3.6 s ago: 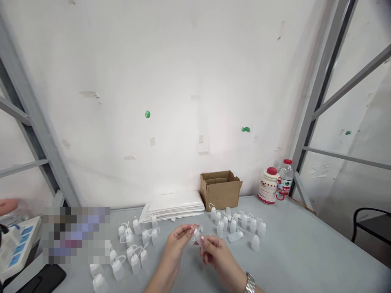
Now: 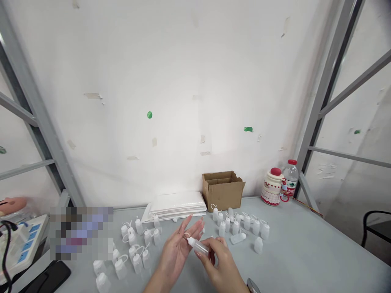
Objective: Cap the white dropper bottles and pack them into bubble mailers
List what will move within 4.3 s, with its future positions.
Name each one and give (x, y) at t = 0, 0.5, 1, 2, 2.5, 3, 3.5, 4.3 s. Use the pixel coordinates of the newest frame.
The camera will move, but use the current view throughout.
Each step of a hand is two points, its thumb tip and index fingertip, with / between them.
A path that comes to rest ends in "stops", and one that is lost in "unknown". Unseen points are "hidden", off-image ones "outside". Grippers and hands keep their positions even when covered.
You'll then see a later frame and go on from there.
white dropper bottle with tethered cap: (199, 246) (199, 245) (199, 244) (199, 245) (199, 245) (198, 246) (212, 229) (272, 241)
left hand: (187, 227)/(193, 215) (188, 224)/(195, 214) (183, 222)/(196, 215) (187, 224)/(199, 221) (188, 224)/(199, 221) (188, 223)/(199, 220) (188, 226)/(188, 223) (198, 240)/(201, 233)
right hand: (198, 252)/(197, 253) (199, 251)/(198, 252) (199, 247)/(197, 249) (200, 248)/(199, 249) (200, 248)/(200, 252) (199, 248)/(199, 252) (213, 234)/(209, 231) (268, 245)/(272, 245)

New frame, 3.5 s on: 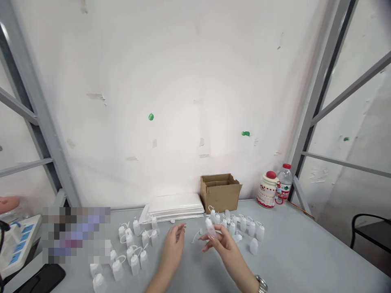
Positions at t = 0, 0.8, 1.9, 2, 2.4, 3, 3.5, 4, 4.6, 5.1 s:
white dropper bottle with tethered cap: (211, 229) (267, 242) stops
white dropper bottle: (254, 246) (254, 246) (238, 251) (233, 256) (206, 233) (201, 231) (197, 237) (197, 241) (199, 238) (200, 239)
thin white cap tether: (197, 235) (197, 235) (197, 235) (197, 235) (194, 234) (187, 227) (191, 229) (191, 230) (190, 223) (190, 223)
white dropper bottle: (155, 238) (155, 238) (156, 234) (170, 240) stops
left hand: (186, 227)/(186, 225) (196, 241)/(199, 235) (180, 231)/(181, 223) (188, 237)/(195, 223) (188, 239)/(197, 236) (186, 225)/(188, 225) (191, 229)/(191, 227) (192, 227)/(194, 230) (194, 233)/(200, 229) (194, 235)/(200, 231)
right hand: (211, 234)/(207, 232) (264, 246)/(267, 246) (244, 255)/(243, 256) (239, 259)/(237, 258) (208, 235)/(209, 233) (202, 234)/(201, 236) (195, 244)/(195, 245) (194, 247)/(194, 247) (198, 243)/(196, 240) (200, 245)/(196, 241)

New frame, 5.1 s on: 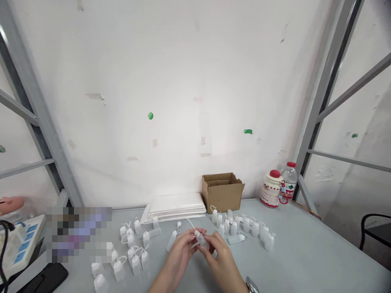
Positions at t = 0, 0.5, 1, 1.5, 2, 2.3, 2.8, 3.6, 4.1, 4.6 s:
thin white cap tether: (191, 224) (190, 225) (191, 224) (189, 226) (189, 226) (190, 227) (189, 235) (192, 230) stops
right hand: (201, 245)/(198, 241) (198, 244)/(195, 253) (201, 245)/(196, 252) (197, 246)/(197, 248) (198, 249)/(197, 251) (199, 248)/(198, 249) (210, 244)/(203, 241) (209, 244)/(203, 240) (209, 243)/(203, 239) (209, 245)/(203, 244)

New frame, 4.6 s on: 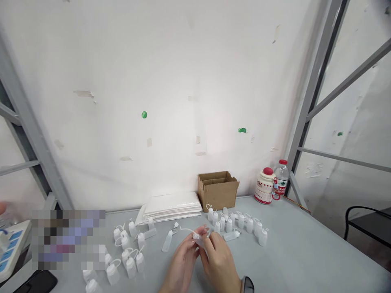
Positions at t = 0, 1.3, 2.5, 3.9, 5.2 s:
thin white cap tether: (187, 230) (191, 221) (193, 223) (196, 220) (193, 219)
left hand: (195, 240)/(203, 228) (198, 245)/(205, 229) (193, 236)/(200, 229) (184, 228)/(192, 223) (173, 233)/(179, 226)
right hand: (205, 243)/(199, 242) (202, 242)/(199, 246) (199, 247)/(199, 251) (195, 244)/(195, 247) (193, 243)/(196, 246)

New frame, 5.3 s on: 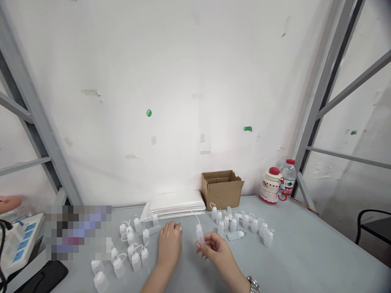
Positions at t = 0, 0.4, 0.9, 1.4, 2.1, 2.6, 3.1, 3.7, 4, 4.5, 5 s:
thin white cap tether: (197, 216) (193, 218) (190, 220) (186, 221) (185, 226) (185, 225) (186, 225) (185, 226) (186, 224) (191, 220) (187, 222)
white nozzle cap: (180, 226) (185, 219) (192, 225) (195, 230) (193, 228) (193, 229) (192, 231) (192, 231) (192, 230) (193, 226) (194, 233)
left hand: (177, 230)/(183, 227) (185, 218)/(186, 217) (194, 226)/(193, 222) (192, 226)/(195, 223) (195, 228)/(197, 222) (196, 231)/(197, 224) (196, 231)/(197, 227) (197, 232)/(197, 229) (195, 230)/(197, 229) (194, 228)/(196, 221) (194, 229)/(196, 227)
right hand: (197, 242)/(200, 244) (199, 238)/(200, 240) (199, 240)/(201, 240) (205, 242)/(200, 235) (207, 241)/(200, 232) (207, 242)/(201, 232) (206, 244)/(199, 236) (206, 245)/(198, 235) (206, 243)/(199, 234) (201, 241)/(200, 238) (198, 245)/(202, 242)

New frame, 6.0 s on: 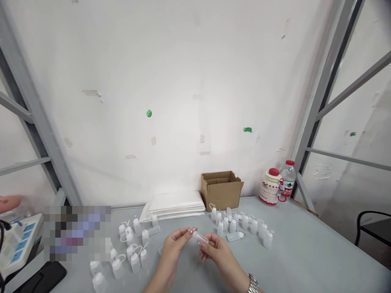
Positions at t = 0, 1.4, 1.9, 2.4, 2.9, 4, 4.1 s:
white dropper bottle: (201, 238) (200, 244) (195, 248) (199, 237) (197, 241) stops
thin white cap tether: (191, 230) (201, 233) (186, 238) (184, 231) (184, 236) stops
white nozzle cap: (194, 233) (196, 237) (190, 243) (194, 231) (192, 236) stops
left hand: (194, 230)/(194, 229) (195, 232)/(197, 233) (190, 225)/(189, 222) (182, 225)/(183, 222) (185, 225)/(187, 223) (188, 225)/(191, 227) (189, 227)/(192, 228)
right hand: (200, 240)/(201, 244) (203, 238)/(197, 251) (198, 239)/(195, 259) (202, 235)/(198, 246) (199, 239)/(199, 250) (200, 238)/(203, 251) (200, 239)/(203, 251)

